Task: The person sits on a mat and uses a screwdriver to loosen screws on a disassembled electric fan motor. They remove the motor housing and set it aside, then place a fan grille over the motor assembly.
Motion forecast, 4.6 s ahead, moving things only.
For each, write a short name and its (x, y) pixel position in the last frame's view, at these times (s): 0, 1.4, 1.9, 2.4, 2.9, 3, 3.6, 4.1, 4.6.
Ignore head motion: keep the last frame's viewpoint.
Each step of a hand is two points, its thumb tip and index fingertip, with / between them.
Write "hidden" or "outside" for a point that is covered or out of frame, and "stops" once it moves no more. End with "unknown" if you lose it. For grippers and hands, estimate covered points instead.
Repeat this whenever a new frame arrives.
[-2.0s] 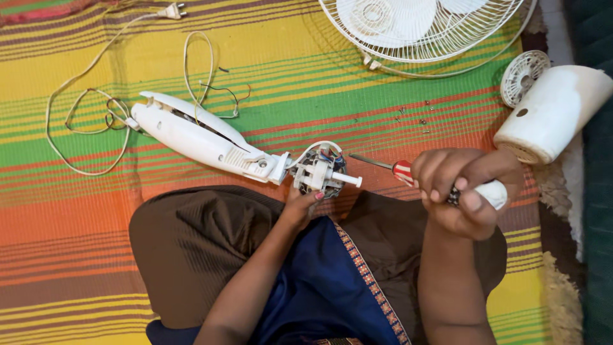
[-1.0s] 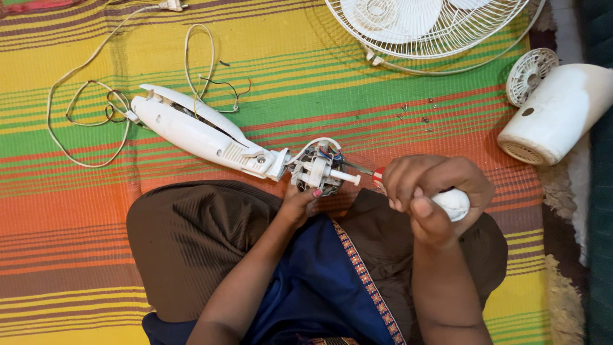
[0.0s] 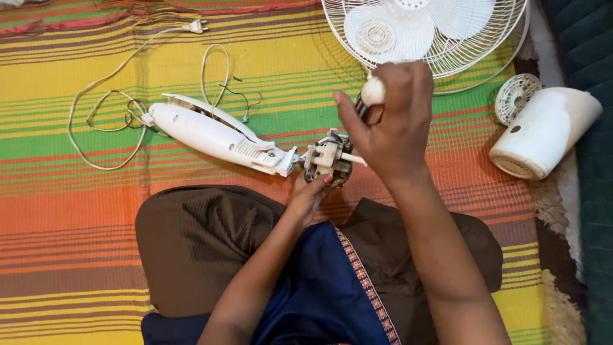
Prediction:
screwdriver with red, black and white handle: (364, 107) (364, 122) (360, 115) (373, 114) (377, 117) (371, 120) (363, 127) (376, 131) (377, 128)
right hand: (340, 92)/(376, 71) (369, 129)/(367, 79) (363, 112)/(378, 66) (364, 116)/(389, 74) (352, 97)/(387, 77) (359, 119)/(382, 76) (349, 129)/(364, 80) (367, 115)/(394, 102) (362, 103)/(394, 91)

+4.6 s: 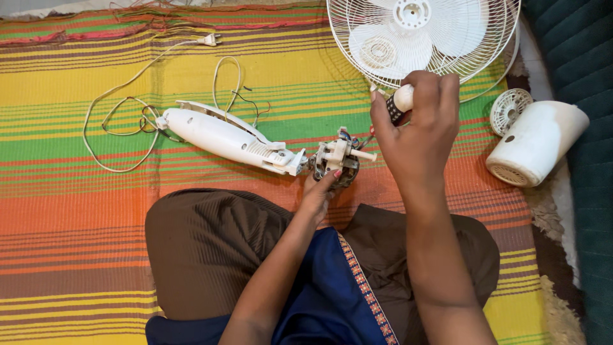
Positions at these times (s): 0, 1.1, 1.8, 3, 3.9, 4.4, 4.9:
screwdriver with red, black and white handle: (391, 113) (391, 119) (383, 129) (389, 116) (388, 127) (369, 120) (383, 112)
right hand: (376, 91)/(407, 78) (373, 98)/(396, 95) (381, 90)/(403, 91) (381, 101)/(417, 90) (398, 133)/(400, 85) (365, 122)/(365, 87) (380, 95)/(400, 66)

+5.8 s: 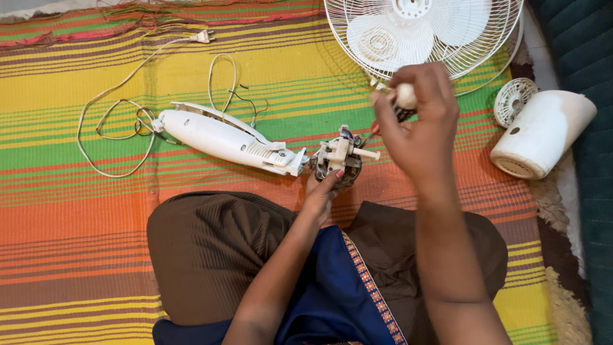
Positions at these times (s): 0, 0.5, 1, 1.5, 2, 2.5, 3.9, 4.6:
screwdriver with red, black and white handle: (386, 116) (382, 119) (372, 119) (386, 115) (394, 104) (391, 114) (396, 115) (396, 110)
right hand: (378, 94)/(396, 85) (375, 122)/(383, 89) (374, 124)/(375, 88) (380, 104)/(389, 69) (383, 89)/(405, 70) (377, 93)/(409, 79) (381, 88)/(408, 91) (384, 84)/(427, 88)

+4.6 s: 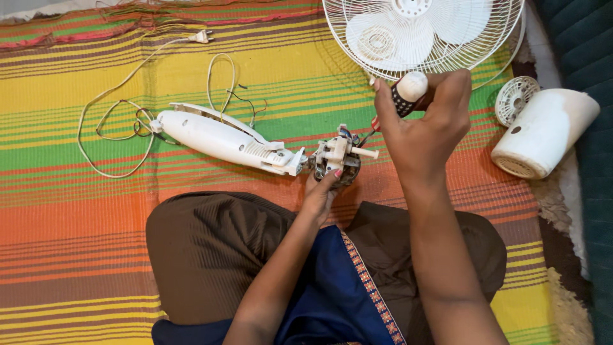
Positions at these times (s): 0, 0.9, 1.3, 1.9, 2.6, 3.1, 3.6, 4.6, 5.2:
screwdriver with red, black and white handle: (393, 108) (385, 111) (391, 112) (384, 127) (390, 127) (392, 118) (385, 120) (377, 122) (358, 134)
right hand: (380, 81)/(424, 85) (363, 89)/(394, 84) (378, 104)/(402, 84) (384, 135)/(386, 106) (380, 130)/(384, 109) (385, 133)/(399, 81) (362, 109)/(394, 88) (386, 134)/(388, 87) (369, 124)/(397, 115)

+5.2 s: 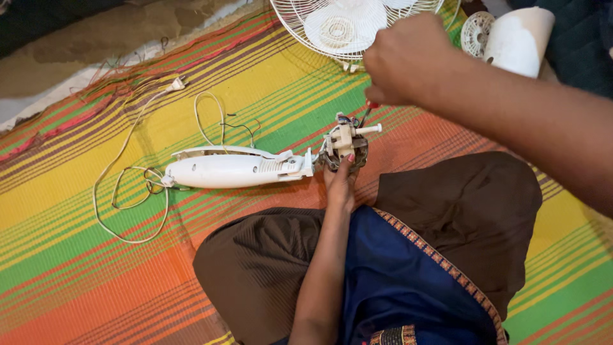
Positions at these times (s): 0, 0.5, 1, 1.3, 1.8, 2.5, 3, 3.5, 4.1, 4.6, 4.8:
screwdriver with red, black and white handle: (371, 103) (369, 96) (371, 93) (380, 95) (371, 100) (382, 106) (367, 103) (363, 93) (360, 94) (367, 97) (366, 99)
right hand: (378, 91)/(401, 73) (369, 106)/(379, 72) (381, 92)/(379, 67) (380, 88)/(399, 49) (365, 89)/(387, 67) (370, 91)/(383, 68) (380, 102)/(384, 83) (363, 94)/(361, 66) (360, 97)/(358, 65) (365, 111)/(366, 70) (368, 97)/(380, 72)

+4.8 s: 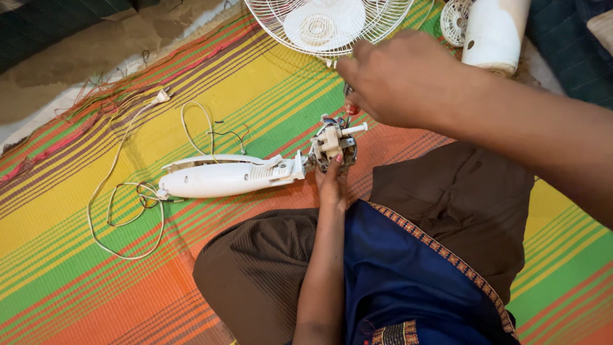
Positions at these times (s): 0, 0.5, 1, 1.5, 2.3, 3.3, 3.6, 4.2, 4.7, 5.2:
screwdriver with red, black and white handle: (351, 100) (350, 98) (354, 97) (355, 91) (354, 98) (359, 101) (363, 98) (372, 109) (378, 106) (365, 111)
fan motor with white gearbox: (332, 144) (332, 143) (331, 143) (331, 143) (333, 143) (334, 145) (335, 146) (342, 148) stops
left hand: (338, 156)/(325, 145) (338, 156)/(325, 146) (337, 156)/(327, 145) (337, 156)/(326, 145) (339, 156)/(327, 146) (341, 154)/(311, 168) (342, 156)/(312, 175) (351, 158)/(317, 144) (352, 161)/(318, 145) (352, 163)/(312, 142)
right hand: (353, 98)/(362, 71) (368, 95)/(353, 70) (362, 96)/(351, 69) (373, 92)/(343, 66) (356, 115)/(379, 81) (359, 112)/(378, 82) (352, 101)/(376, 70) (358, 102)/(388, 80) (381, 119)/(389, 82) (364, 117)/(367, 94)

